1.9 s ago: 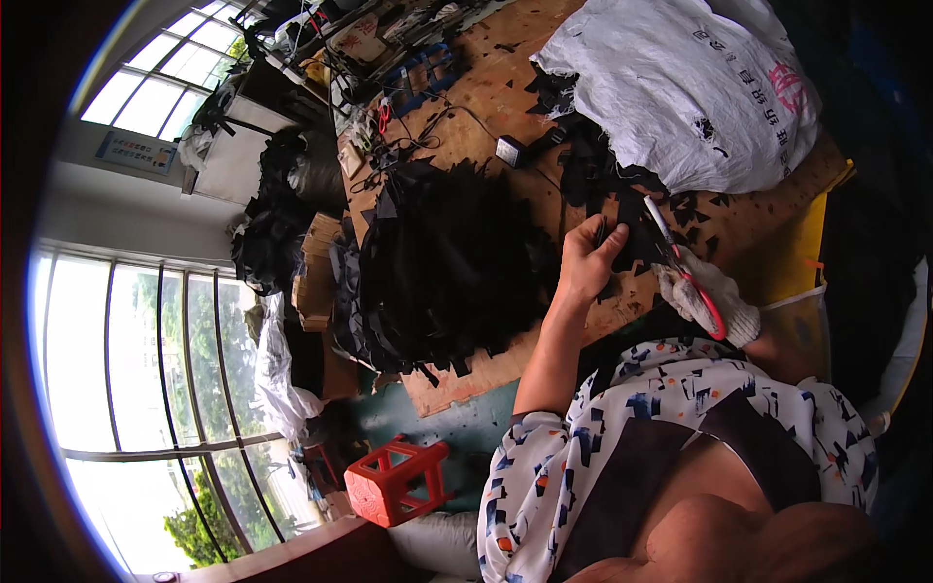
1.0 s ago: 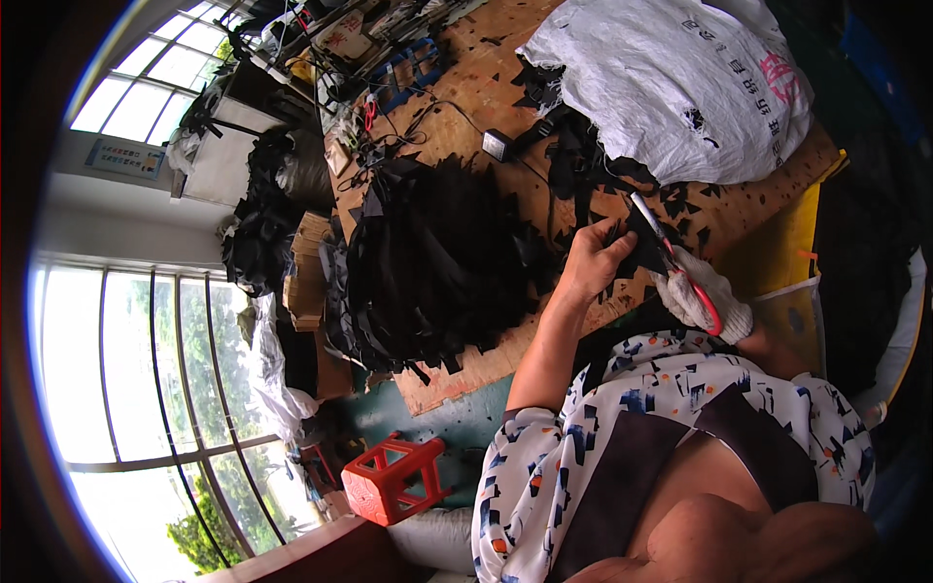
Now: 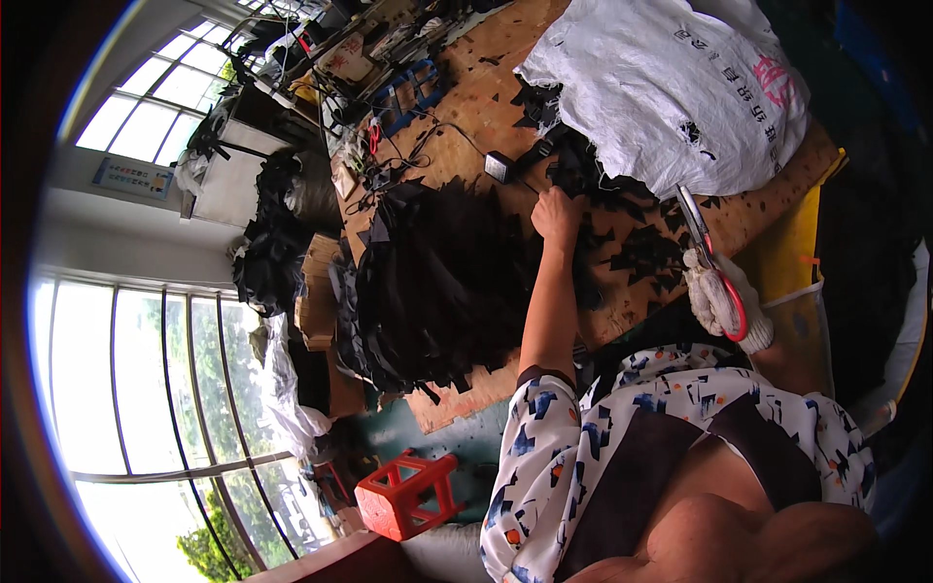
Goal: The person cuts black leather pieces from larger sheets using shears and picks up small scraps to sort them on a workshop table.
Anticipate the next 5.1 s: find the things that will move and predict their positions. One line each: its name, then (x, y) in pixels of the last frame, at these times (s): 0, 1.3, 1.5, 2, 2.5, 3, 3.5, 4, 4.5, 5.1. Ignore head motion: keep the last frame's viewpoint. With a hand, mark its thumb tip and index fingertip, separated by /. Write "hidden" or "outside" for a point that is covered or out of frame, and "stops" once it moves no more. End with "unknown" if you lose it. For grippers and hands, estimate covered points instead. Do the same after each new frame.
red-handled shears: (710, 254) (694, 257) (683, 259) (684, 265) (684, 268) (682, 269) (688, 264) (713, 252) (731, 254) (740, 252)
bunch of black leather pieces with straps: (580, 240) (582, 248) (620, 242) (643, 257) (642, 263) (643, 264) (647, 272) (550, 242) (588, 242) (593, 214)
left hand: (569, 191)/(559, 192) (587, 211)/(582, 209) (611, 223)/(614, 232) (636, 242)/(639, 246) (633, 250)/(634, 252) (632, 251)/(637, 253) (654, 248)/(656, 251) (524, 200)/(529, 193) (642, 187)/(628, 187) (649, 150)/(637, 124)
right hand: (712, 247)/(699, 264) (697, 244)/(683, 255) (686, 243)/(669, 255) (673, 288)/(666, 264) (686, 266)/(669, 277) (691, 263)/(674, 279) (669, 292)/(672, 254) (688, 276)/(687, 250) (707, 282)/(707, 248) (730, 253)/(721, 250)

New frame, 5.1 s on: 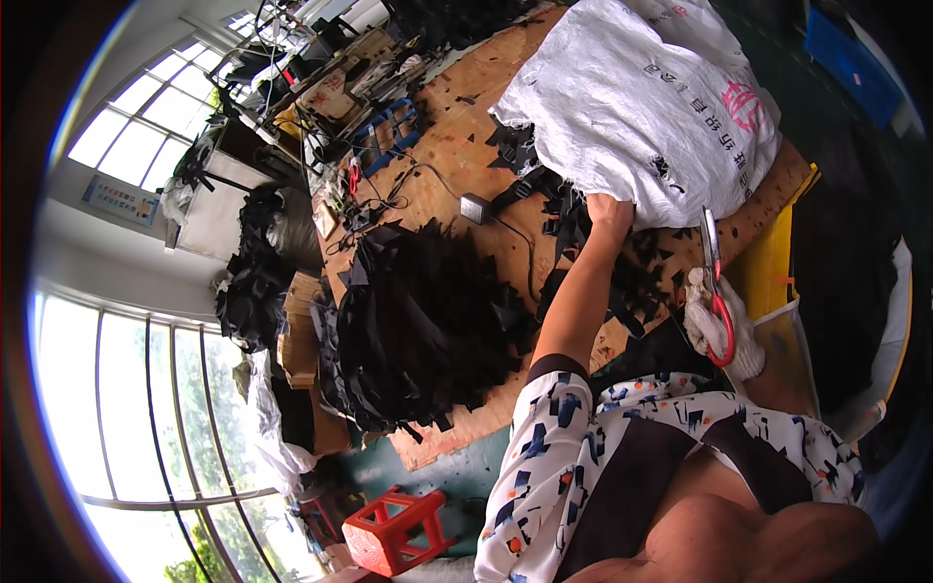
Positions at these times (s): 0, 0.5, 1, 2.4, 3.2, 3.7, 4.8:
red-handled shears: (716, 281) (719, 286) (715, 287) (724, 289) (694, 299) (700, 302) (642, 316)
white woven sack: (644, 111) (645, 112) (644, 134) (656, 99) (649, 121) stops
bunch of black leather pieces with straps: (571, 251) (557, 240) (578, 286) hidden (570, 286) (567, 264) (586, 290)
left hand: (626, 186)/(614, 160) (606, 184)/(596, 167) (568, 242)/(554, 238) (710, 190)/(697, 161) (560, 237)/(561, 255) (540, 222)/(534, 214) (575, 265)/(573, 260)
right hand: (705, 283)/(697, 280) (716, 275)/(699, 284) (691, 311)/(693, 284) (713, 285)/(701, 271) (680, 302)/(668, 303) (698, 290)/(687, 305) (644, 294)/(629, 307)

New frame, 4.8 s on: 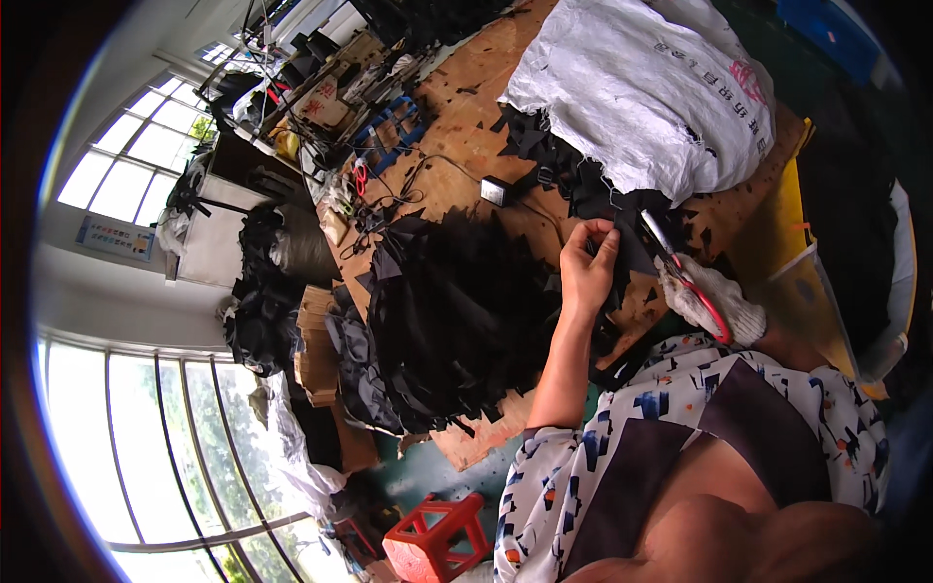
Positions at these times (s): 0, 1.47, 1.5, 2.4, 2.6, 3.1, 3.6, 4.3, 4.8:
red-handled shears: (681, 271) (692, 256) (694, 255) (700, 253) (698, 247) (700, 238) (689, 253) stops
bunch of black leather pieces with straps: (627, 251) (619, 273) (606, 274) (606, 254) (595, 250) (625, 240) (651, 246) (656, 245) (661, 253)
left hand: (613, 228)/(609, 224) (604, 244)/(603, 242) (591, 246)/(590, 244) (584, 202)/(590, 214) (565, 203)/(562, 212) (607, 213)/(609, 211) (637, 228)/(633, 228) (646, 232)/(642, 231) (651, 239)/(647, 240)
right hand: (680, 249)/(668, 264) (695, 252)/(687, 270) (696, 249)/(688, 266) (700, 242)/(695, 259) (698, 236)/(695, 255) (707, 227)/(681, 245) (687, 263)/(682, 267) (693, 271)/(681, 265) (698, 258)/(679, 263)

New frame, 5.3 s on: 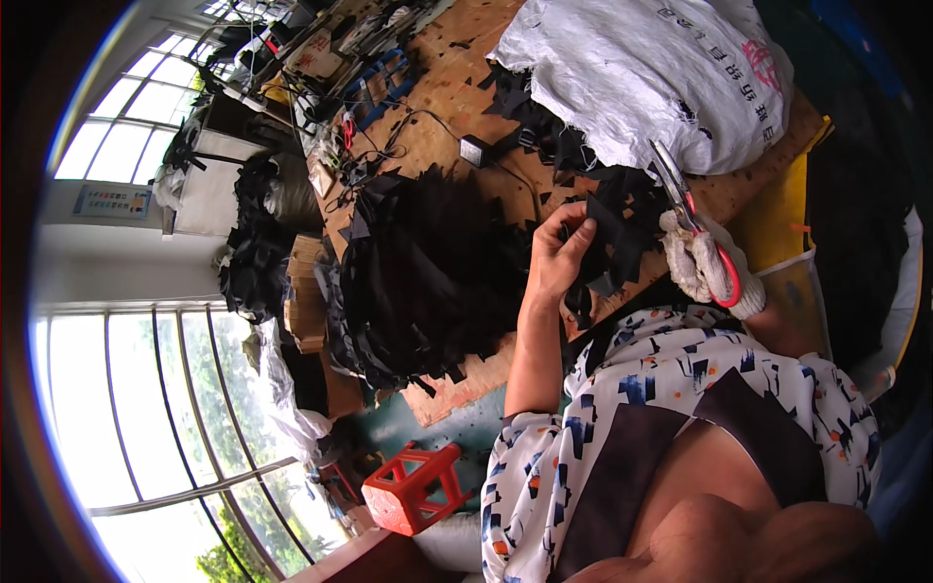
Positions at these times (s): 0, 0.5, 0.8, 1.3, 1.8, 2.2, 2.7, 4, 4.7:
red-handled shears: (692, 219) (688, 224) (687, 224) (686, 223) (694, 228) (690, 227) (697, 225) (670, 244) (667, 248)
bunch of black leather pieces with straps: (609, 236) (580, 240) (572, 267) (481, 331) (587, 269) (577, 255) (516, 256) (628, 229) (630, 233)
left hand: (596, 219)/(599, 210) (567, 220)/(569, 209) (546, 232)/(546, 218) (405, 308)/(460, 307) (595, 195)/(585, 183) (586, 205)/(572, 202) (496, 230)/(492, 224) (616, 211)/(613, 214) (620, 210)/(616, 215)
right hand: (703, 213)/(676, 228) (694, 214)/(671, 233) (692, 219)/(670, 236) (690, 210)/(669, 227) (698, 217)/(678, 232) (698, 217)/(681, 237) (709, 223)/(666, 230) (667, 242)/(648, 248) (663, 268)/(653, 247)

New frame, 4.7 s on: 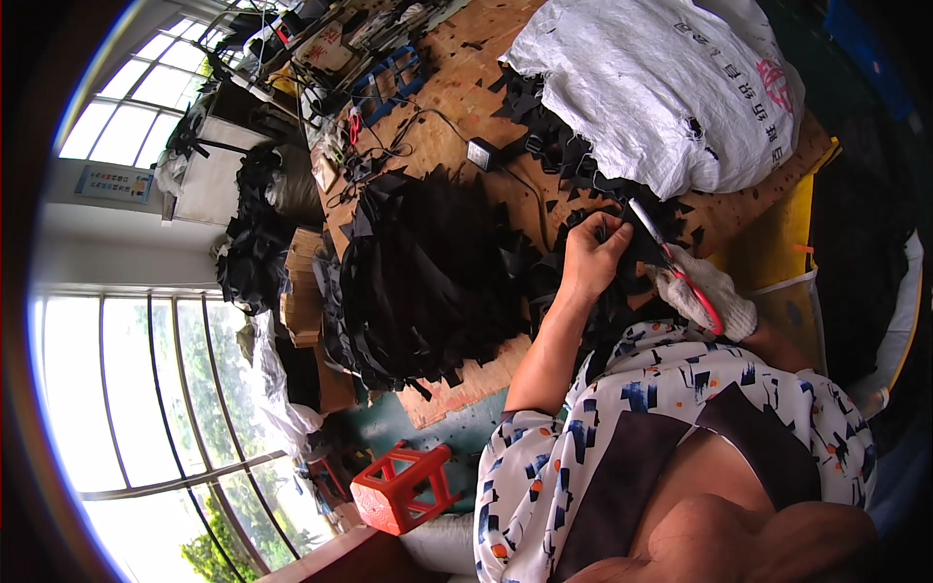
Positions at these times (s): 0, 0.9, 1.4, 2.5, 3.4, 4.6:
red-handled shears: (672, 262) (673, 262) (673, 262) (674, 256) (693, 256) (725, 250)
white woven sack: (660, 90) (660, 90) (660, 90) (660, 90) (660, 90) (670, 62)
bunch of black leather pieces with straps: (636, 245) (641, 254) (642, 256) (311, 275) (425, 257) hidden
left hand: (628, 223)/(623, 227) (638, 230)/(636, 237) (640, 235)/(637, 241) (268, 234)/(246, 197) (392, 147)/(373, 140) (642, 170)/(635, 124)
right hand: (667, 282)/(658, 260) (673, 285)/(661, 262) (686, 263)/(664, 258) (677, 247)/(648, 253) (692, 252)/(673, 261) (729, 235)/(711, 253)

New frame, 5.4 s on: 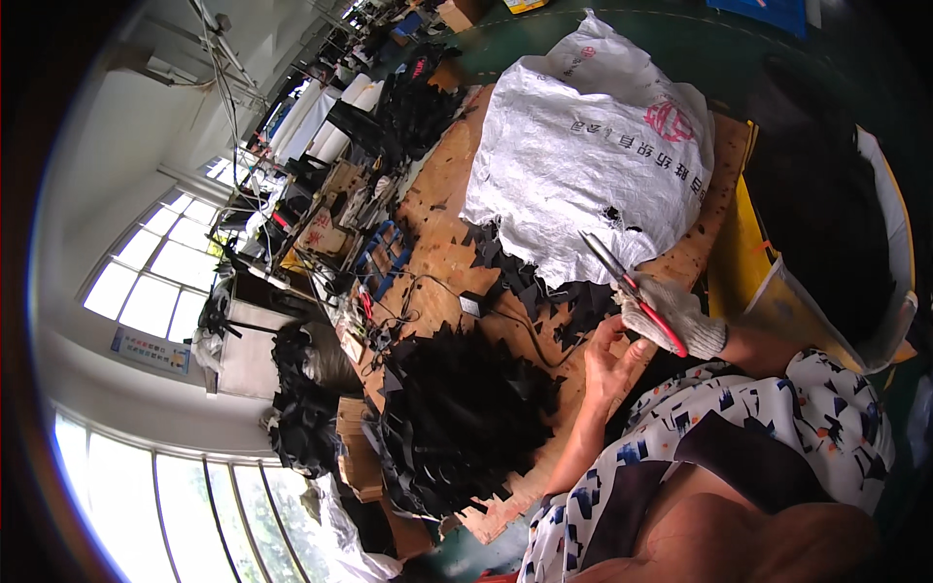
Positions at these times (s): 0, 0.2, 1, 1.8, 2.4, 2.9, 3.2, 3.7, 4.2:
red-handled shears: (633, 291) (628, 287) (674, 297) (685, 299) (670, 309) (658, 338) stops
black leather piece with strap: hidden hidden hidden (560, 357) (549, 372) (607, 343) (618, 344) (625, 345) (630, 349)
left hand: (641, 335)/(627, 318) (630, 329)/(615, 321) (603, 287)/(587, 279) (540, 381)/(538, 376) (544, 388)/(532, 372) (594, 336)/(600, 339) (601, 334)/(604, 343) (609, 335)/(611, 343) (614, 337)/(617, 348)
right hand: (632, 283)/(628, 292) (620, 297)/(617, 295) (663, 290)/(666, 311) (680, 285)/(673, 308) (665, 295)/(651, 319) (654, 318)/(644, 335) (652, 365)/(644, 350) (658, 365)/(642, 335) (655, 336)/(645, 348)

